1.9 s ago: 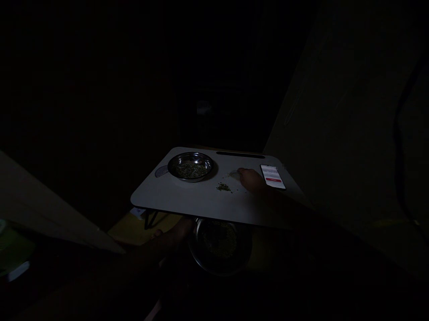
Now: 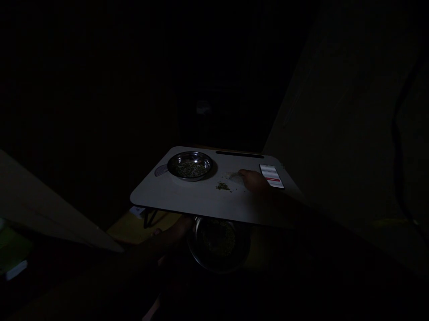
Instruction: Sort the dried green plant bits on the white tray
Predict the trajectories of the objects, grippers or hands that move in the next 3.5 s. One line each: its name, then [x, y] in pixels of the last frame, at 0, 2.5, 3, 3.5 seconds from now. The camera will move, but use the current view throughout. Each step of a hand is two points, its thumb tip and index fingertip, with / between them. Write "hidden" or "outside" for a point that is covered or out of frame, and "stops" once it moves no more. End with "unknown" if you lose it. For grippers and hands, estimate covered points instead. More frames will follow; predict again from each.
right hand: [243, 178]/[238, 175] [236, 176]/[230, 172] stops

